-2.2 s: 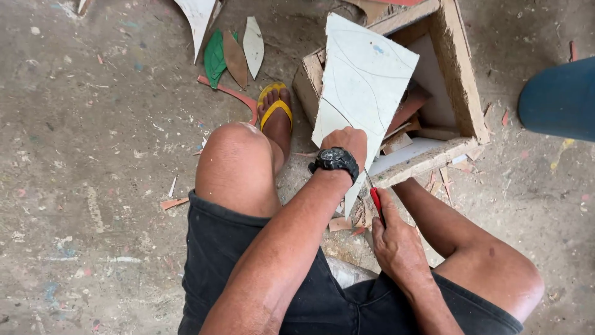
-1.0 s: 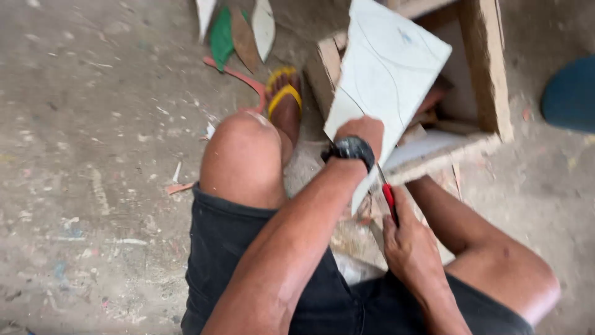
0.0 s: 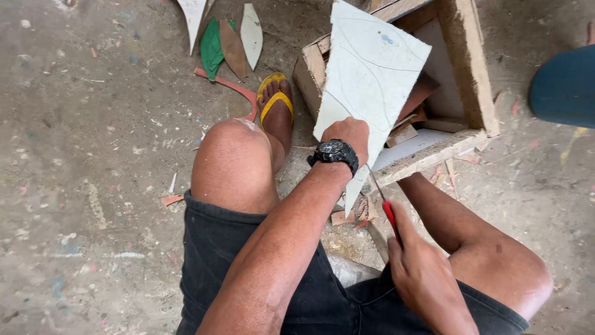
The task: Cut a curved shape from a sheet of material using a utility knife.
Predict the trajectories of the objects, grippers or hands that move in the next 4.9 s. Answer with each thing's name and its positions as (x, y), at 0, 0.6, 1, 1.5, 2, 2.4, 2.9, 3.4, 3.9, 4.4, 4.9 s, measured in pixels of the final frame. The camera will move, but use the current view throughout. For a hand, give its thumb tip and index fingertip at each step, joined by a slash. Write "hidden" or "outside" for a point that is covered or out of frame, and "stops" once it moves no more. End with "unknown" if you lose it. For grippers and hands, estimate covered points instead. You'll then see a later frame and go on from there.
red-handled thin saw knife: (387, 207) (374, 184) (408, 246) (374, 182) (375, 180) (394, 220) (378, 190) (383, 198) (380, 197) (382, 197) (391, 216)
left hand: (356, 145)/(359, 142) (353, 143)/(354, 145) (353, 143)/(358, 141) (354, 145)/(358, 141) (356, 144)/(358, 147) (355, 143)/(359, 142) (355, 145)/(358, 141) (354, 145)/(354, 149) (363, 171)/(335, 155) (363, 170)/(349, 174) (363, 171)/(349, 173)
right hand: (392, 239)/(389, 203) (377, 208)/(377, 175) (417, 284)/(418, 243) (377, 207)/(378, 174) (377, 205)/(380, 173) (401, 250)/(397, 217) (382, 216)/(384, 184) (387, 223)/(386, 189) (384, 224)/(387, 186) (383, 223)/(385, 190) (398, 244)/(391, 213)

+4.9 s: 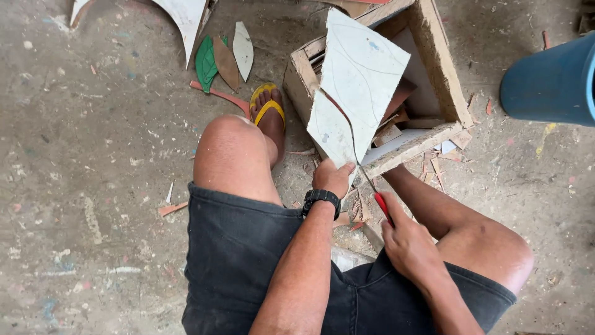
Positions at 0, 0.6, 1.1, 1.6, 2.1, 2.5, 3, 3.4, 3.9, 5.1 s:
red-handled thin saw knife: (379, 199) (374, 192) (428, 178) (425, 169) (412, 175) (441, 177) (389, 177) (379, 186) (375, 190) (364, 168)
large white board with brown back: (359, 82) (384, 90) stops
small curved white board piece: hidden (333, 130) (384, 131) (370, 179) (384, 155) (348, 162) (345, 155) (346, 156) stops
left hand: (352, 163)/(339, 168) (349, 164)/(334, 165) (341, 165)/(347, 145) (343, 175)/(343, 179) (386, 156)/(377, 147) (350, 158)/(343, 152) (339, 151)/(327, 151) (344, 149)/(327, 155) (345, 152)/(330, 161) (342, 153)/(335, 155)
right hand: (387, 223)/(379, 197) (374, 212)/(376, 183) (415, 207)/(434, 171) (393, 197)/(397, 185) (397, 190)/(390, 186) (424, 198)/(448, 177) (388, 203)/(395, 178) (381, 214)/(388, 184) (377, 217)/(384, 187) (367, 190)/(368, 163)

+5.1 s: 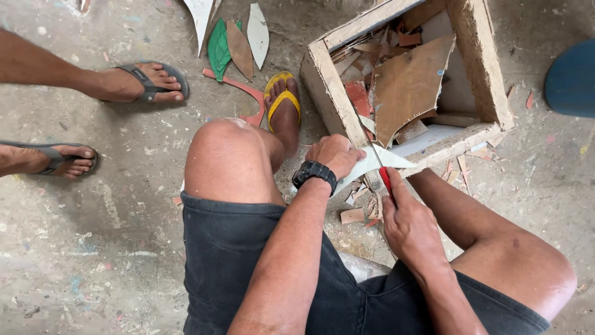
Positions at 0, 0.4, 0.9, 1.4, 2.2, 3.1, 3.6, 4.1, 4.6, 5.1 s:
red-handled thin saw knife: (384, 173) (380, 166) (403, 205) (396, 199) (385, 179) (402, 209) (399, 200) (386, 177) (387, 175) (384, 171)
left hand: (360, 154)/(352, 156) (363, 156)/(355, 162) (366, 157)/(347, 167) (366, 154)/(350, 166) (368, 158)/(350, 164) (367, 155)/(351, 164) (365, 153)/(355, 160) (363, 154)/(352, 161) (367, 156)/(352, 161) (377, 161)/(349, 166)
right hand: (387, 199)/(389, 167) (382, 187)/(386, 157) (407, 237)/(412, 199) (400, 229)/(402, 195) (386, 198)/(386, 174) (407, 240)/(410, 204) (402, 232)/(405, 196) (390, 202)/(391, 170) (391, 200)/(393, 168) (386, 194)/(388, 162)

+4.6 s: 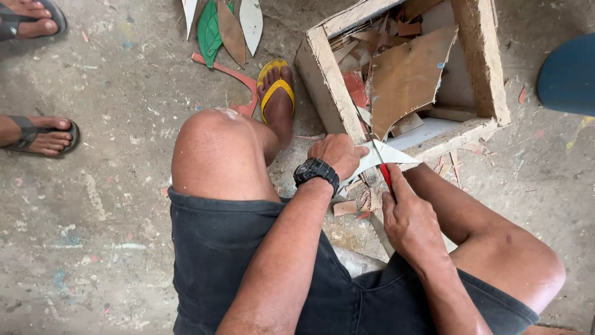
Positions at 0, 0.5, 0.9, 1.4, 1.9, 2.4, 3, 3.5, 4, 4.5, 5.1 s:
red-handled thin saw knife: (384, 170) (382, 165) (389, 181) (383, 178) (391, 191) (381, 173) (386, 185) (401, 215) (384, 186) stops
left hand: (364, 150)/(348, 154) (374, 156)/(346, 159) (368, 157)/(348, 156) (365, 153)/(348, 161) (371, 161)/(352, 163) (373, 164)/(350, 164) (372, 164)/(350, 164) (373, 163)/(350, 164) (370, 167)/(352, 163) (368, 161)/(354, 159) (367, 167)/(358, 168)
right hand: (387, 196)/(390, 163) (383, 189)/(386, 157) (393, 212)/(394, 177) (384, 202)/(385, 171) (396, 223)/(395, 188) (384, 197)/(386, 168) (390, 209)/(393, 177) (406, 244)/(404, 213) (385, 210)/(388, 175) stops

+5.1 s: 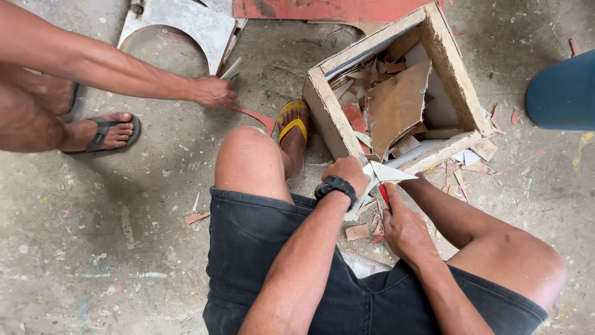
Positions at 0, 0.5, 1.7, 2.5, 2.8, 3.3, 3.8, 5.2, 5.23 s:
red-handled thin saw knife: (382, 191) (384, 191) (386, 196) (396, 187) (389, 190) (389, 192) (386, 193) (386, 187) (386, 186)
small curved white board piece: (371, 176) (369, 176) (372, 174) (362, 183) stops
left hand: (367, 178)/(360, 180) (364, 171)/(356, 172) (364, 174)/(354, 174) (357, 156)/(351, 166) (360, 162)/(349, 173) (358, 154)/(351, 168) (359, 146)/(350, 168) stops
right hand: (388, 211)/(390, 182) (384, 213)/(388, 185) (392, 216)/(391, 188) (397, 211)/(402, 181) (391, 215)/(395, 186) (390, 219)/(395, 187) (388, 218)/(392, 189) (392, 212)/(390, 181) (391, 212)/(390, 182)

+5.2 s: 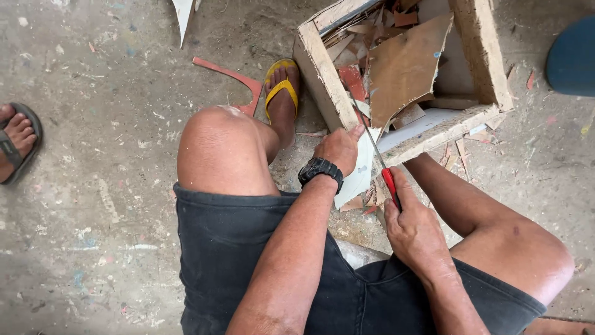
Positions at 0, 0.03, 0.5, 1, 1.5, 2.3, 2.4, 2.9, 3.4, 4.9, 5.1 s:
red-handled thin saw knife: (387, 174) (387, 174) (374, 152) (375, 152) (391, 172) (391, 187) (392, 190) (379, 156) (391, 194) (386, 163) (398, 190)
small curved white board piece: (358, 168) (357, 168) (358, 169) (359, 174) (356, 170) (359, 168) (358, 168) (359, 169) (367, 158) (361, 163) (360, 164)
left hand: (361, 122)/(350, 143) (361, 122)/(350, 143) (361, 122)/(347, 145) (364, 127)/(347, 147) (356, 146)/(347, 148) (360, 146)/(350, 152) (360, 147)/(349, 153) (360, 146)/(349, 150) (362, 134)/(354, 151) (361, 141)/(348, 149) (360, 141)/(348, 151)
right hand: (392, 204)/(392, 167) (390, 205)/(392, 168) (380, 177)/(382, 144) (378, 174)/(383, 144) (395, 202)/(396, 167) (396, 218)/(399, 181) (394, 220)/(397, 184) (382, 183)/(386, 149) (393, 223)/(397, 186) (386, 191)/(389, 156) (403, 223)/(405, 186)

